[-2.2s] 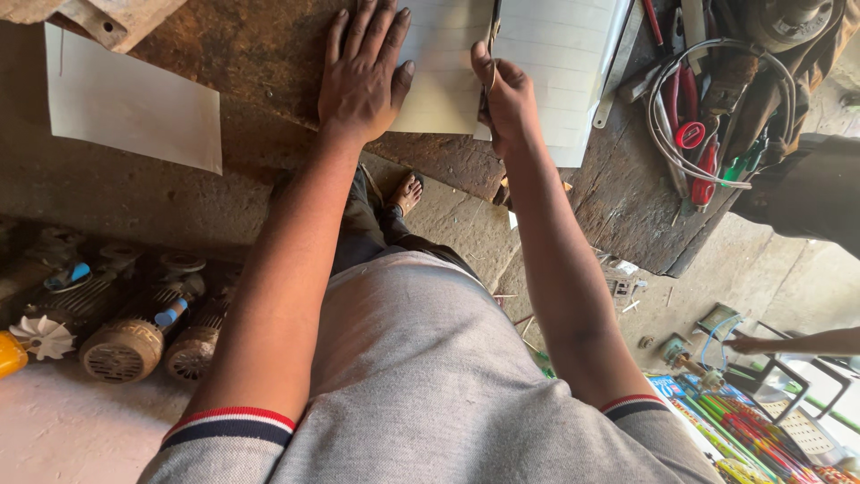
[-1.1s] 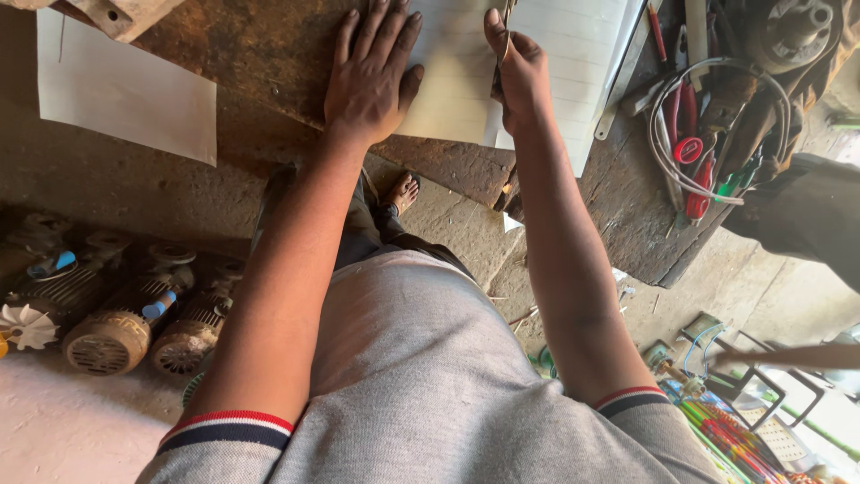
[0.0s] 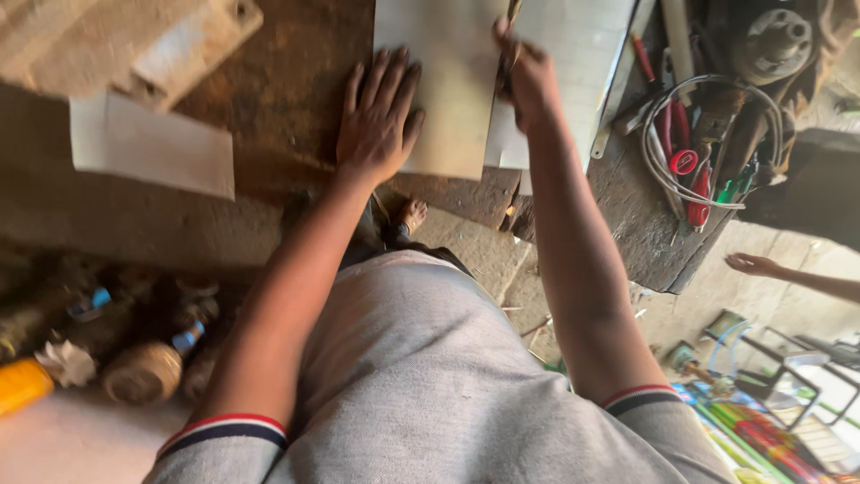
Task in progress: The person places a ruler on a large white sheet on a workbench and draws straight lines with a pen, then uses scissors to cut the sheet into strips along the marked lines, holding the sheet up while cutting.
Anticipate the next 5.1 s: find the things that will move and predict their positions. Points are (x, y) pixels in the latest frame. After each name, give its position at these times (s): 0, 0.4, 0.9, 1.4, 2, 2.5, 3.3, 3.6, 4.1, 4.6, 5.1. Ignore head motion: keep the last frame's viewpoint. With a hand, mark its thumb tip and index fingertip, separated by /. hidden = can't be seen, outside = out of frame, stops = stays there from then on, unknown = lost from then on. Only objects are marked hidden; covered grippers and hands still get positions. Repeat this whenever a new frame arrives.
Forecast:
large brass-handled scissors: (511, 27) (547, 49) (712, 58) (779, 110) (700, 203) (638, 210) (558, 178) (566, 170) (609, 150) (642, 146) (643, 151)
white sheet with ruled lines: (433, 74) (486, 7) (511, 45) (520, 19) (656, 76) (673, 40) outside outside outside (559, 19) (554, 34)
left hand: (423, 113)/(414, 62) (426, 112)/(394, 42) (421, 116)/(414, 86) (530, 213)/(534, 158) (651, 171)/(632, 156) (694, 129)/(682, 98) (543, 69)/(543, 40) (539, 87)/(542, 72) (546, 130)/(549, 110) (545, 152)/(544, 137) (543, 170)/(541, 159)
right hand: (498, 31)/(493, 56) (499, 71)/(494, 73) (636, 90)/(625, 102) (685, 133)/(672, 142) (672, 289)/(618, 242) (602, 317)/(573, 267) (502, 267)/(506, 251) (502, 258)/(504, 243) (534, 246)/(525, 229) (559, 239)/(546, 224) (563, 230)/(551, 216)

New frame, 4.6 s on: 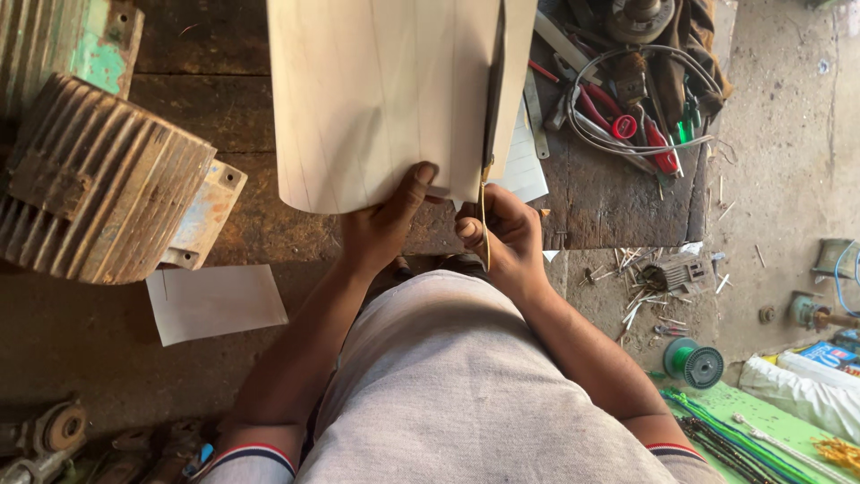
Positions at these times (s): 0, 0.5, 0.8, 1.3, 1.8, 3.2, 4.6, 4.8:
large brass-handled scissors: (489, 141) (496, 144) (506, 127) (461, 187) (451, 193) (469, 169) (495, 139) (504, 129)
white sheet with ruled lines: (390, 94) (395, 103) (411, 108) (356, 89) (356, 97) (359, 91) (390, 102) (402, 104)
left hand: (425, 176)/(427, 166) (434, 188)/(435, 181) (441, 189)/(441, 178) (401, 125)/(400, 117) (404, 119)/(404, 103) (396, 141)/(399, 130) (427, 183)/(428, 176) (434, 185)/(434, 174)
right hand: (461, 230)/(462, 224) (467, 222)/(466, 217) (473, 194)/(473, 202) (462, 261)/(445, 241) (438, 277)/(445, 260) (445, 247)/(461, 244) (467, 210)/(469, 212) (472, 193)/(475, 201)

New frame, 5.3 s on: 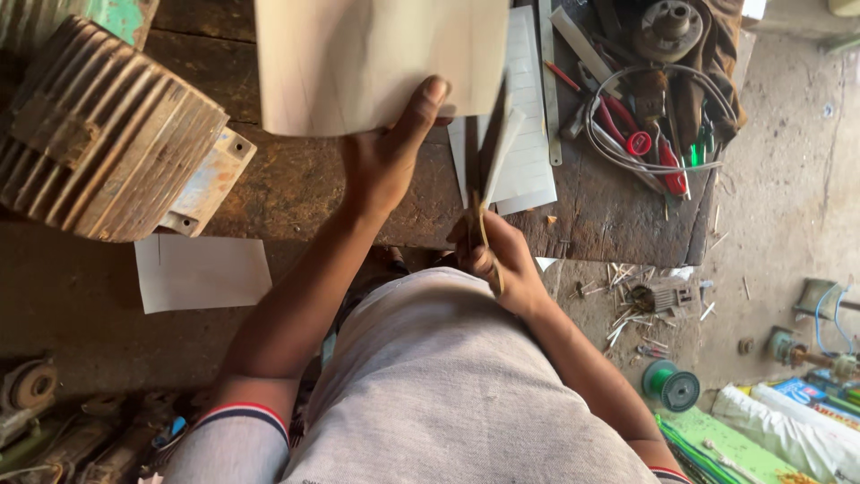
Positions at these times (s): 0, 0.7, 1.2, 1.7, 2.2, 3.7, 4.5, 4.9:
large brass-handled scissors: (480, 186) (475, 183) (492, 172) (512, 154) (526, 144) (544, 164) (567, 194) (604, 195)
white sheet with ruled lines: (382, 56) (378, 72) (416, 81) (441, 88) (458, 93) (409, 76) (488, 123) (528, 141)
left hand: (436, 95)/(434, 88) (441, 101)/(440, 89) (463, 135)/(463, 127) (475, 161)/(471, 148) (481, 178)/(479, 166) (487, 109)/(478, 98) (563, 129)/(552, 121) (595, 173)/(581, 167)
right hand: (480, 260)/(456, 235) (451, 257)/(457, 253) (462, 248)/(470, 246) (472, 231)/(478, 230) (489, 219)/(483, 208) (553, 243)/(515, 219) (559, 274)/(551, 262) (590, 281)/(575, 261)

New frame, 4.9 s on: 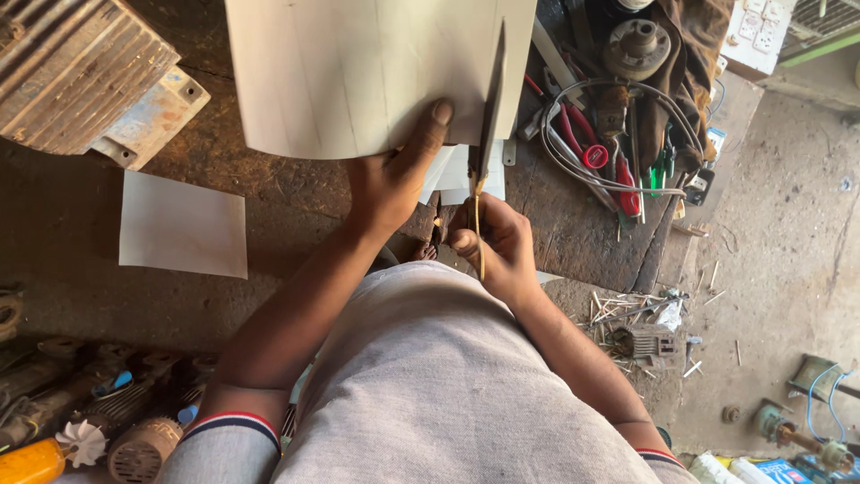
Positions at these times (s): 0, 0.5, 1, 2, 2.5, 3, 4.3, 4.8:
large brass-handled scissors: (482, 159) (505, 160) (515, 146) (493, 117) (458, 188) (453, 191) (479, 162) (494, 148)
white sheet with ruled lines: (376, 70) (408, 86) (420, 98) (416, 96) (330, 78) (344, 88) (387, 96) (388, 97)
left hand: (442, 115)/(442, 114) (463, 156)/(461, 151) (466, 177)/(462, 173) (444, 166)/(442, 169) (389, 112)/(395, 100) (413, 106)/(417, 97) (443, 164)/(444, 173) (451, 178)/(448, 191)
right hand: (452, 242)/(456, 229) (473, 243)/(468, 224) (478, 225)/(471, 206) (461, 172)/(456, 181) (458, 271)/(437, 242) (437, 272)/(440, 261) (447, 240)/(447, 231) (454, 226)/(454, 219)

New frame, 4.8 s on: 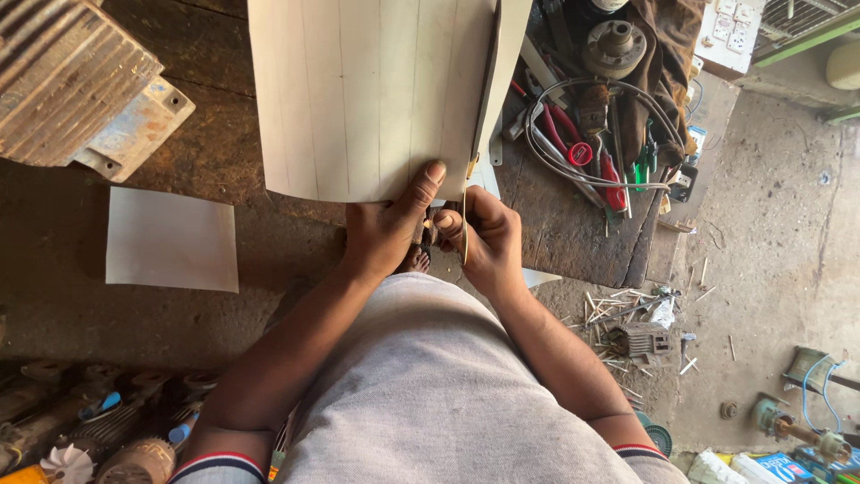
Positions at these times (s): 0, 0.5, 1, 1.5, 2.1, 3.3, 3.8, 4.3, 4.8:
large brass-handled scissors: (477, 141) (482, 122) (448, 173) (420, 196) (427, 197) (452, 175) (471, 158) (466, 131) (465, 120)
white sheet with ruled lines: (370, 91) (378, 100) (299, 87) (311, 84) (329, 90) (352, 115) (377, 116) stops
left hand: (435, 170)/(433, 184) (437, 176)/(435, 179) (371, 120)/(373, 117) (372, 103)/(370, 90) (354, 102)/(366, 97) (409, 168)/(412, 171) (425, 184)/(426, 185) (418, 174)/(418, 170) (403, 177)/(404, 164)
right hand: (440, 219)/(440, 214) (448, 182)/(444, 186) (446, 254)/(426, 226) (415, 283)/(413, 257) (410, 275)/(423, 267) (428, 252)/(431, 241) (441, 235)/(441, 227) (435, 187)/(440, 201) (446, 166)/(445, 184)

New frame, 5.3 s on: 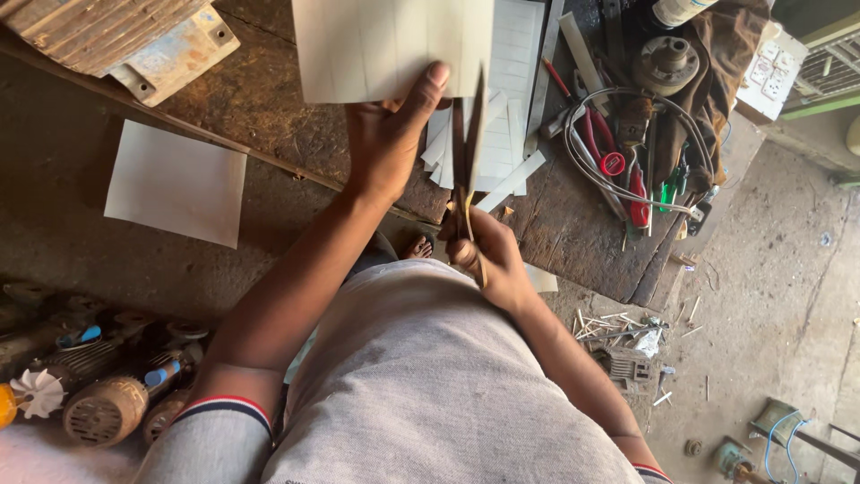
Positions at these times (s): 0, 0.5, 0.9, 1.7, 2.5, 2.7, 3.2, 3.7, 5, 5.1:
large brass-handled scissors: (465, 177) (463, 177) (468, 171) (495, 151) (508, 126) (520, 108) (472, 117) (416, 89) (418, 63) (420, 61)
white sheet with ruled lines: (392, 47) (397, 55) (402, 60) (432, 74) (440, 78) (447, 75) outside outside outside outside
left hand: (439, 81)/(434, 76) (443, 79)/(445, 69) (412, 94)/(417, 84) (448, 129)/(444, 120) (452, 148)/(455, 142) (454, 148)/(454, 135) (410, 39)/(410, 39) outside outside outside
right hand: (460, 252)/(446, 229) (441, 249)/(447, 245) (448, 248)/(448, 237) (461, 223)/(459, 215) (471, 192)/(467, 196) (484, 162)/(476, 169) (459, 179)/(439, 168) (380, 160)/(393, 168) (367, 128)/(380, 142) (368, 126)/(380, 141)

